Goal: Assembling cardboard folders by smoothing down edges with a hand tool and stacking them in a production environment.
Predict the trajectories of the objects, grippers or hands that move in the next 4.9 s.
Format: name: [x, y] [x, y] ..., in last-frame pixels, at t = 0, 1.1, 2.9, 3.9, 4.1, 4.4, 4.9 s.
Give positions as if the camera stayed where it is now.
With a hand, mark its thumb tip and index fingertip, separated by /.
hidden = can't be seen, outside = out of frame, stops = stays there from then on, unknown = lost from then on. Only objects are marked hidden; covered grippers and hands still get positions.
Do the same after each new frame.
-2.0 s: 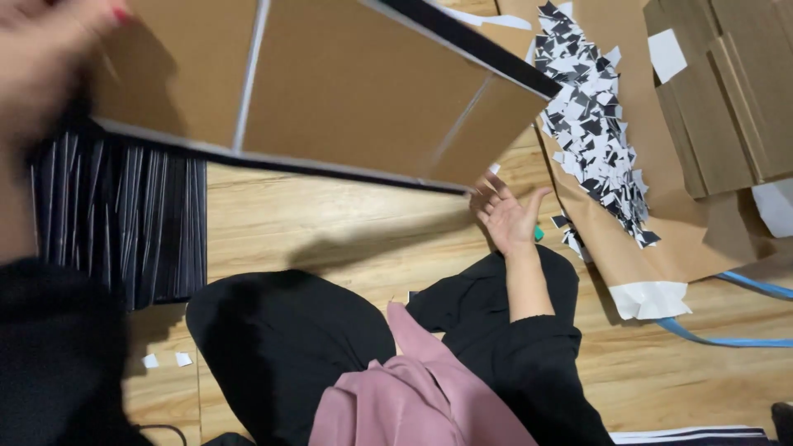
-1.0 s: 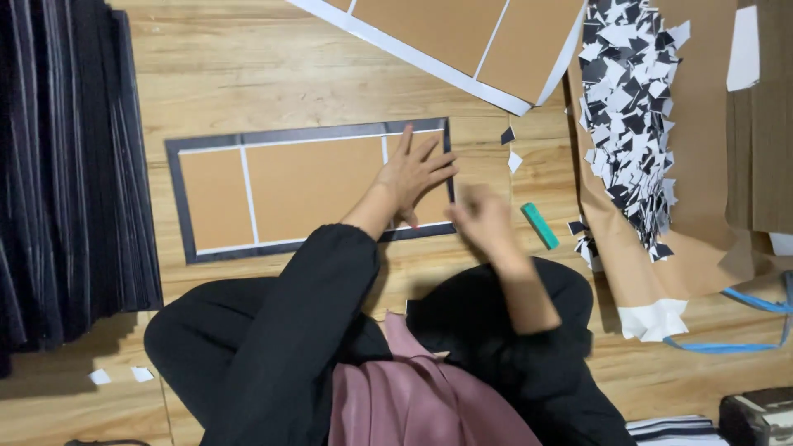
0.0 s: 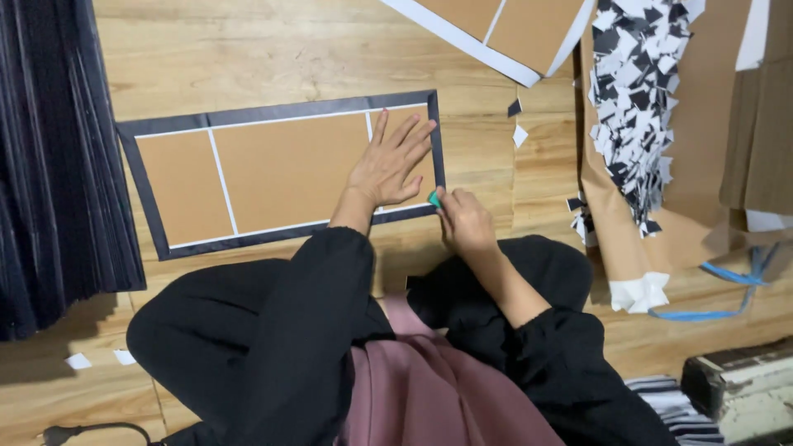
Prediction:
black-edged cardboard folder: [291, 175] [328, 198] hidden hidden hidden hidden hidden
green smoothing tool: [437, 199] [458, 246] hidden [516, 209] stops
cardboard folder with white flaps: [465, 12] [465, 12] outside [347, 191] [352, 166] [350, 145] [335, 112]
left hand: [419, 180]/[435, 135] [268, 203]/[243, 129] unknown
right hand: [437, 211]/[438, 195] [475, 256]/[467, 232] [514, 21]/[545, 11] [426, 224]/[450, 211] [403, 236]/[421, 223] [447, 204]/[461, 205] [432, 203]/[458, 193]

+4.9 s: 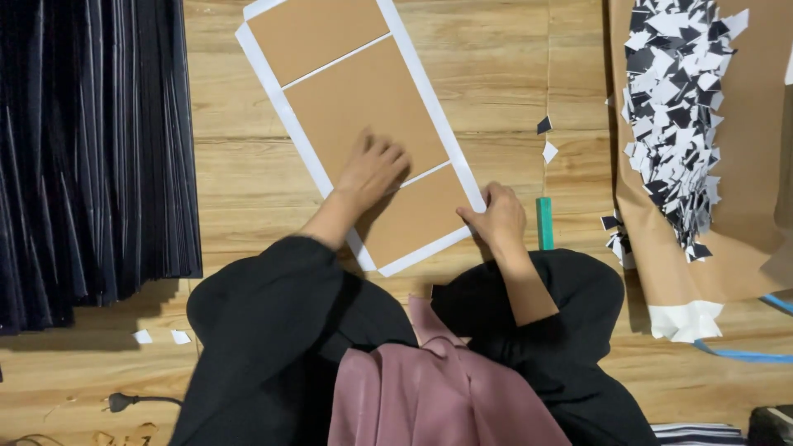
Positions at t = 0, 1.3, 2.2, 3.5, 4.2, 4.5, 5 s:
green smoothing tool: [545, 223] [545, 223] [465, 153] [411, 161] [401, 105] [407, 18] [347, 47]
cardboard folder with white flaps: [365, 118] [375, 116] [342, 133] [324, 135] [319, 125] [322, 130] [315, 130]
left hand: [399, 193]/[410, 164] [396, 54]/[408, 46] [413, 167]/[427, 138] [393, 123]/[406, 85] [365, 106]/[376, 60] [368, 106]/[377, 75] [363, 98]/[369, 89]
right hand: [459, 213]/[485, 204] [469, 200]/[451, 152] [469, 172]/[470, 151] [432, 176]/[417, 162] [411, 141]/[404, 122] [410, 54]/[412, 30] [366, 48]/[357, 32]

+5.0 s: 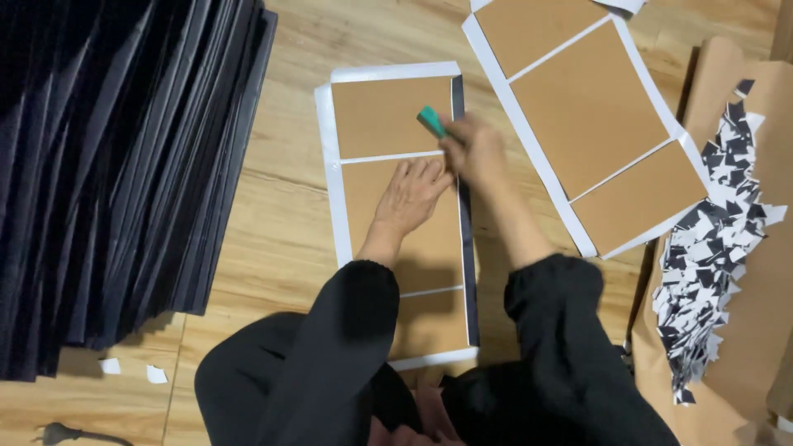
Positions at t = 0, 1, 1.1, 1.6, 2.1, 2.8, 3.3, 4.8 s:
green smoothing tool: [432, 121] [458, 255] [464, 298] [475, 283] [476, 227] [427, 108] [443, 321] [621, 342]
left hand: [438, 180]/[447, 173] [419, 171]/[438, 141] [417, 174]/[440, 143] [424, 234]/[441, 171] [418, 236]/[439, 167] [418, 230]/[418, 141] [425, 241]/[446, 161] [419, 251]/[464, 201]
right hand: [452, 130]/[449, 112] [468, 270]/[464, 258] [478, 312]/[478, 302] [484, 304]/[481, 284] [485, 252]/[485, 250] [438, 132]/[435, 113] [459, 332]/[453, 324] [457, 302]/[482, 278]

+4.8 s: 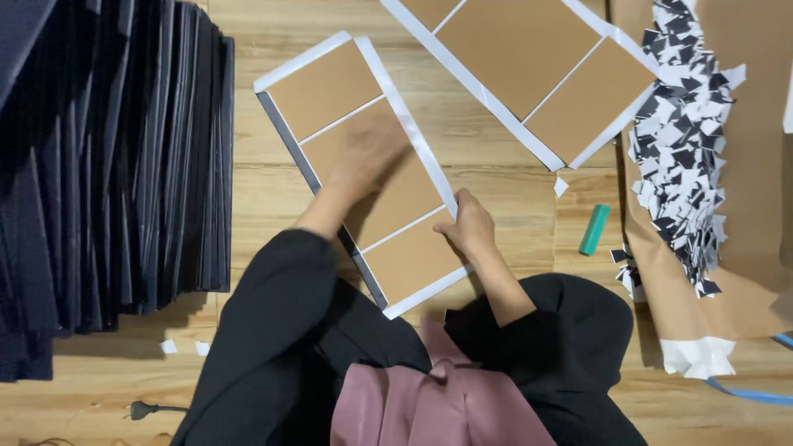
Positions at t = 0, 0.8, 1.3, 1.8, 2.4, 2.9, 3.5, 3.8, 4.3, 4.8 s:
green smoothing tool: [595, 229] [601, 212] [416, 192] [401, 216] [367, 83] [331, 90] [303, 60] [310, 51] [354, 127] [395, 177]
cardboard folder with white flaps: [372, 173] [350, 169] [351, 176] [346, 179] [355, 182] [349, 181] [353, 180] [350, 175] stops
left hand: [381, 186]/[403, 130] [402, 214]/[417, 167] [388, 187]/[401, 159] [383, 180]/[393, 161] [389, 188]/[394, 170] [385, 184]/[390, 168] [384, 181]/[396, 161] [384, 186]/[393, 163] [383, 182]/[385, 173] [388, 186]/[395, 163]
right hand: [437, 233]/[456, 207] [573, 215]/[590, 209] [429, 209]/[428, 200] [427, 226]/[416, 212] [385, 109]/[385, 95] [357, 104]/[356, 92] [329, 65]/[324, 51] [339, 75]/[334, 68] [382, 135]/[378, 124] [411, 191]/[408, 179]

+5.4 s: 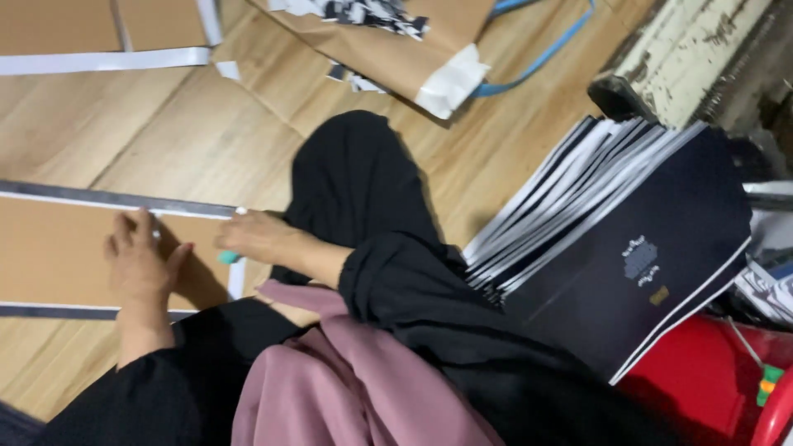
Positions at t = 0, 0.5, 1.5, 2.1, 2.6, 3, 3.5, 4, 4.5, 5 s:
green smoothing tool: [229, 256] [149, 136] [71, 160] [6, 208] [252, 240] [298, 112] [283, 101] stops
cardboard folder with white flaps: [62, 254] [24, 277] [39, 273] [44, 268] [37, 272] [61, 271] [38, 269] outside [105, 255] [102, 287]
left hand: [189, 246]/[144, 212] [149, 289]/[51, 288] [36, 305]/outside [95, 308]/outside [88, 230]/[87, 214] [180, 225]/[181, 203] [174, 246]/[170, 207] [89, 167]/[58, 159] [118, 249]/[37, 227] [152, 187]/[80, 169]
right hand: [227, 242]/[225, 244] [163, 160]/[134, 125] [65, 177]/[54, 166] outside [251, 240]/[231, 234] [240, 151]/[239, 119] [209, 202]/[221, 180] [180, 207]/[178, 185] [231, 172]/[227, 141] [208, 184]/[180, 150]

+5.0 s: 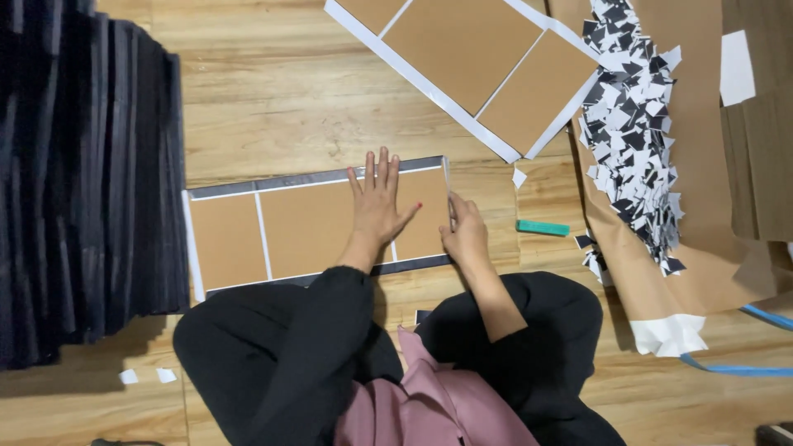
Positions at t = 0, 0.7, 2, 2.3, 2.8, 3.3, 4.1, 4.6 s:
green smoothing tool: [543, 228] [522, 216] [427, 202] [484, 240] [514, 240] [543, 240] [543, 240] [450, 163]
cardboard folder with white flaps: [325, 227] [315, 223] [310, 221] [325, 227] [377, 232] [346, 206] [315, 210] [312, 224]
left hand: [418, 205]/[396, 158] [424, 218]/[448, 192] [417, 220]/[429, 169] [424, 252]/[463, 226] [397, 158]/[404, 156] [222, 192]/[192, 181] [424, 215]/[450, 177] [421, 230]/[437, 202]
right hand: [441, 228]/[450, 194] [527, 228]/[528, 214] [438, 215]/[435, 203] [488, 260]/[495, 240] [555, 230]/[534, 216] [512, 211]/[486, 198] [439, 216]/[445, 196] [452, 187]/[457, 159]

